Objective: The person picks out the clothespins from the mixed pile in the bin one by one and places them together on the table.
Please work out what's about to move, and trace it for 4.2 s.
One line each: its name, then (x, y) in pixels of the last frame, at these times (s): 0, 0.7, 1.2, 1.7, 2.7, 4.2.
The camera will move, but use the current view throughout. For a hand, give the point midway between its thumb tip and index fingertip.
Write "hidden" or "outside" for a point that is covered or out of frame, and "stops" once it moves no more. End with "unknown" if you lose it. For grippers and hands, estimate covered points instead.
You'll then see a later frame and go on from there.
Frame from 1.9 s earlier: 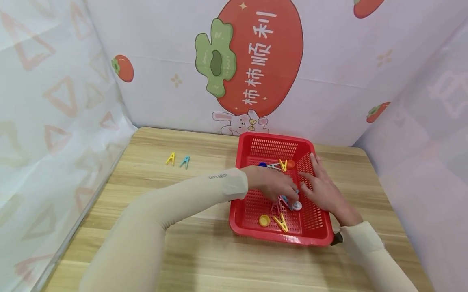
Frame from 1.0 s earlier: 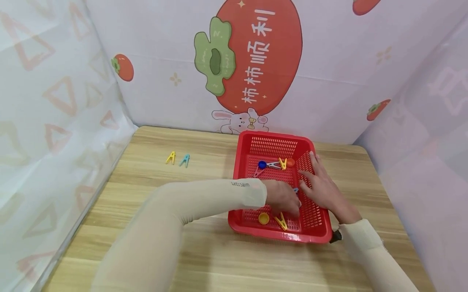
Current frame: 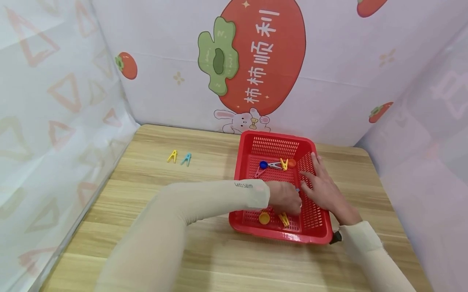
yellow clothespin: (284, 219) (283, 211) (277, 202) (265, 191) (225, 162) (197, 151)
left hand: (284, 214) (283, 213) (273, 206) (261, 195) (222, 166) (195, 153)

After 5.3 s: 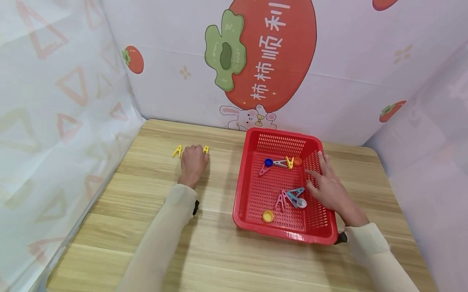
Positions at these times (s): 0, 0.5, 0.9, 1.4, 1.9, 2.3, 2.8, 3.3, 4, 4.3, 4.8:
left hand: (204, 154) (204, 156) (203, 153) (199, 155) (203, 155) (205, 156) (201, 156) (189, 156) (198, 149) (226, 146) (247, 144)

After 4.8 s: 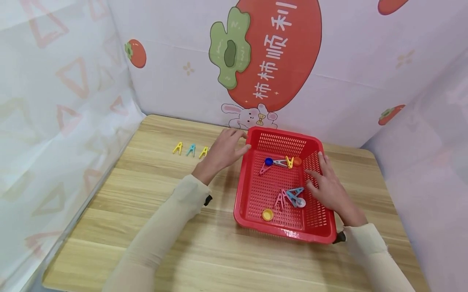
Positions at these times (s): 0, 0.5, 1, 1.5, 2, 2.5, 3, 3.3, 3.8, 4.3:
red clothespin: (279, 200) (279, 200) (279, 200) (279, 200) (279, 200) (280, 202) (281, 197) (279, 192) (269, 180) (251, 175)
left hand: (249, 143) (268, 160) (278, 177) (282, 191) (278, 205) (277, 207) (278, 205) (278, 199) (273, 189) (251, 183)

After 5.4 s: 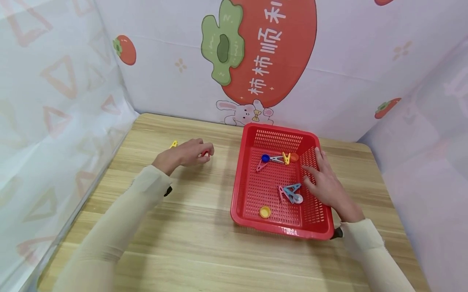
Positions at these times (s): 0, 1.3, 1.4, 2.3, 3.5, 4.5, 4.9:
red clothespin: (206, 154) hidden hidden (217, 154) stops
left hand: (208, 158) (215, 157) (216, 157) (216, 157) (213, 155) (246, 150) (263, 165)

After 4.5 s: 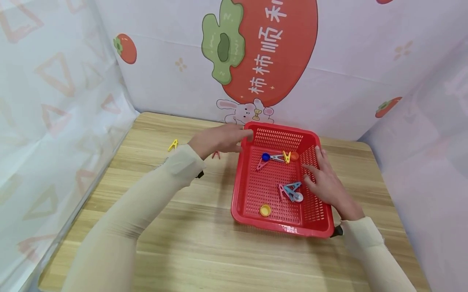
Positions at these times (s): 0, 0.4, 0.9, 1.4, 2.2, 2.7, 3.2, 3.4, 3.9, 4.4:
left hand: (247, 149) (263, 164) (275, 182) (282, 195) (285, 200) (284, 203) (285, 204) (284, 204) (281, 200) (287, 198)

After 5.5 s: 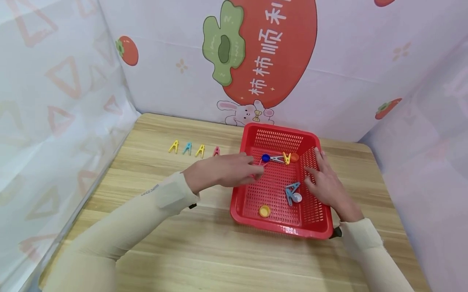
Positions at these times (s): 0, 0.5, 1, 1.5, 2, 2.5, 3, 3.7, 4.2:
pink clothespin: (254, 176) (227, 171) (196, 166) (173, 166) hidden hidden hidden (169, 161) hidden
left hand: (255, 186) (229, 178) (196, 172) (173, 170) (165, 170) (167, 169) (167, 169) (179, 160) (213, 160)

